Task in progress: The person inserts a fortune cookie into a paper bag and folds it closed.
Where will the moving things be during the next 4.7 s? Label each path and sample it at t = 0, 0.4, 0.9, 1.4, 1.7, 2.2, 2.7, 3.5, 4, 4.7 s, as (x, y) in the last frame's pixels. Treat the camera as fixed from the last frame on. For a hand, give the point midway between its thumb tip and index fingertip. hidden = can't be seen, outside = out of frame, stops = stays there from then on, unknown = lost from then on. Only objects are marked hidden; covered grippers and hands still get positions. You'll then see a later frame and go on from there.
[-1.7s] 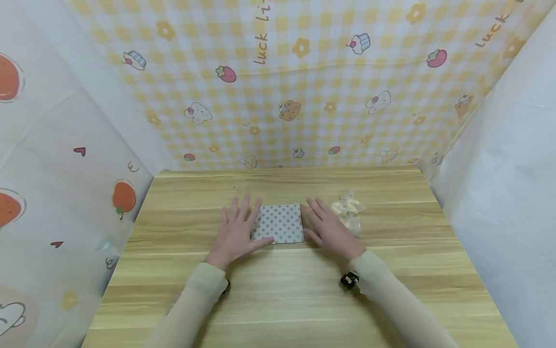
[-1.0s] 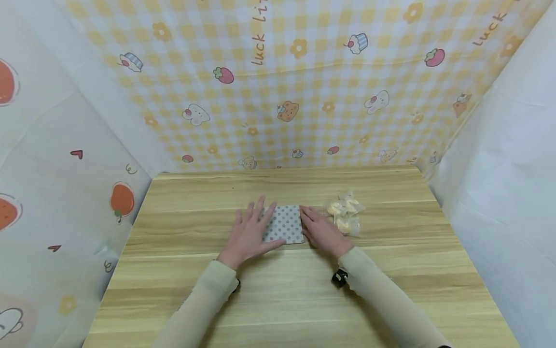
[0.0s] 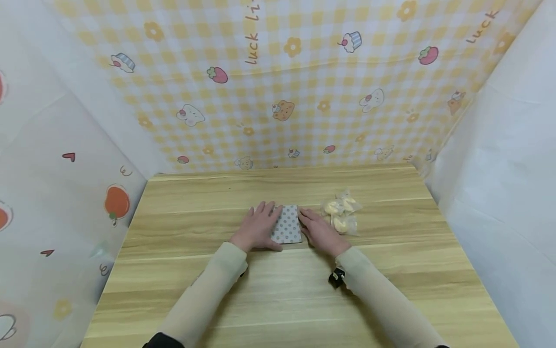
left hand: (279, 228) (280, 227) (283, 226) (284, 227) (287, 229) (290, 232) (294, 230) (290, 231) (290, 234) (291, 227)

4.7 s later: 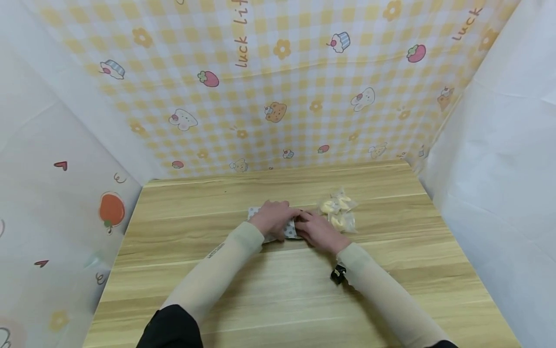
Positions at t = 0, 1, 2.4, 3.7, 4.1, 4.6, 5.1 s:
wrapped fortune cookie: (340, 222) (340, 222) (340, 223) (309, 219) (301, 222) (298, 221) hidden
right hand: (291, 231) (292, 230) (338, 227) (306, 221) (302, 225) (292, 229) (290, 229)

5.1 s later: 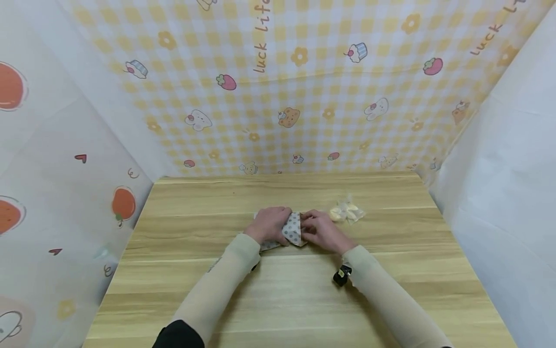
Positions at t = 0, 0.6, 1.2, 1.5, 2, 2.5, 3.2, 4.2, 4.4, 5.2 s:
wrapped fortune cookie: (337, 214) (337, 214) (337, 214) (337, 214) (337, 214) (337, 214) (337, 214) (333, 215) (328, 217) (310, 228)
right hand: (296, 233) (294, 237) (294, 239) (294, 238) (290, 239) (290, 239) (296, 233) (332, 217) (328, 218) (310, 229)

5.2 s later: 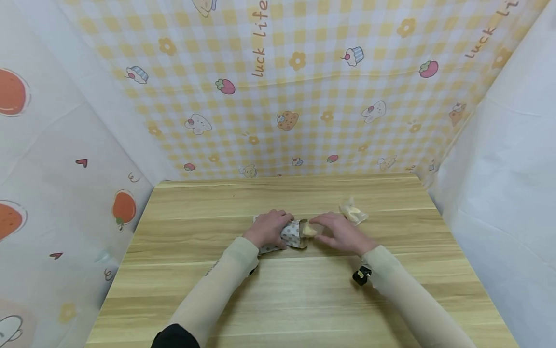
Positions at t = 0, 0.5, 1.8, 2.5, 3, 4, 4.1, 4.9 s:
right hand: (310, 231) (304, 231) (296, 233) (292, 232) (289, 236) (287, 234) (286, 234) (290, 237)

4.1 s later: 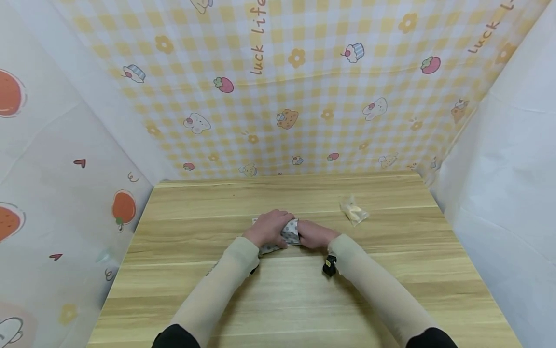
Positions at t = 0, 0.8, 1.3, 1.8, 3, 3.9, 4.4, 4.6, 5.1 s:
wrapped fortune cookie: (354, 212) (354, 212) (354, 212) (354, 209) (347, 213) (318, 228) (309, 231) stops
right hand: (287, 233) (291, 236) (315, 221) (346, 205) (342, 217) (316, 232) (305, 236) (302, 237) (299, 236)

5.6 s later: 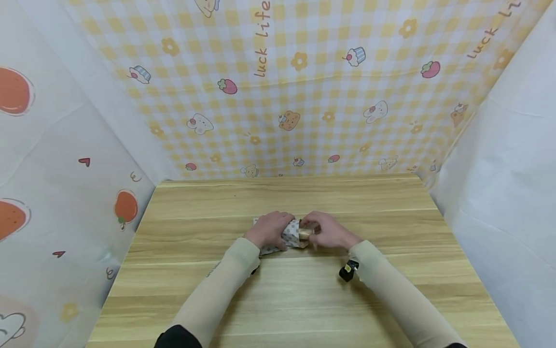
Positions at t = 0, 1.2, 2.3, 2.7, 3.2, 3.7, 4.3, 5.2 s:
polka-dot paper bag: (281, 234) (282, 234) (281, 233) (281, 233) (281, 234) (283, 233) (284, 233) (294, 226)
left hand: (288, 236) (288, 235) (287, 234) (288, 234) (289, 235) (290, 236) (291, 235) (295, 215)
right hand: (302, 233) (298, 232) (296, 237) (295, 238) (292, 239) (295, 243) (296, 239) (300, 219)

